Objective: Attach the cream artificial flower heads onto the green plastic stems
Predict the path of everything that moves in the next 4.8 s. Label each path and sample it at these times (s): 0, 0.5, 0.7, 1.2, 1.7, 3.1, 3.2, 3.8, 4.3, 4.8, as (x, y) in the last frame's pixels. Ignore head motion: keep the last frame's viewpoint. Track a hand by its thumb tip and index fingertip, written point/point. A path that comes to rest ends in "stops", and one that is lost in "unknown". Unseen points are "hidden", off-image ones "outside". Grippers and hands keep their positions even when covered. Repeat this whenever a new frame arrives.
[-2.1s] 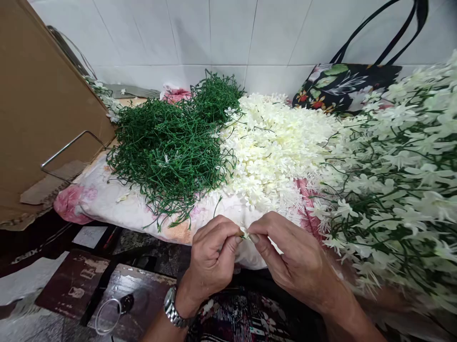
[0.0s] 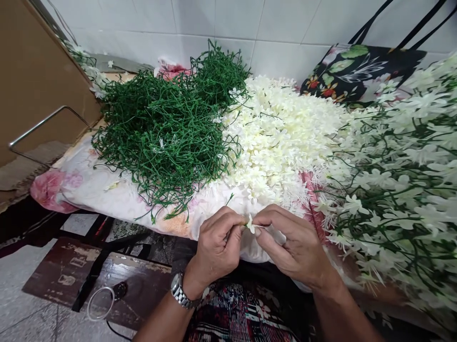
cream artificial flower head: (251, 225) (252, 225) (252, 225) (252, 225) (249, 223) (239, 223) (239, 221) (234, 220) stops
green plastic stem: (243, 224) (245, 226) (244, 226) (244, 225) (243, 221) (236, 218) (233, 215) (231, 216) (228, 219) (229, 221)
left hand: (238, 224)/(249, 231) (240, 226)/(251, 234) (240, 225)/(250, 232) (239, 224)/(250, 230) (238, 221)/(250, 227) (234, 221)/(236, 230) (234, 219)/(236, 229) (230, 217)/(234, 229) (234, 215)/(229, 219) (236, 220)/(233, 228)
right hand: (262, 228)/(254, 231) (262, 227)/(255, 234) (264, 227)/(254, 231) (259, 224)/(254, 232) (256, 221)/(251, 230) (249, 224)/(241, 233) (249, 221)/(242, 230) (243, 219)/(238, 226) (252, 224)/(245, 219) (245, 225)/(236, 232)

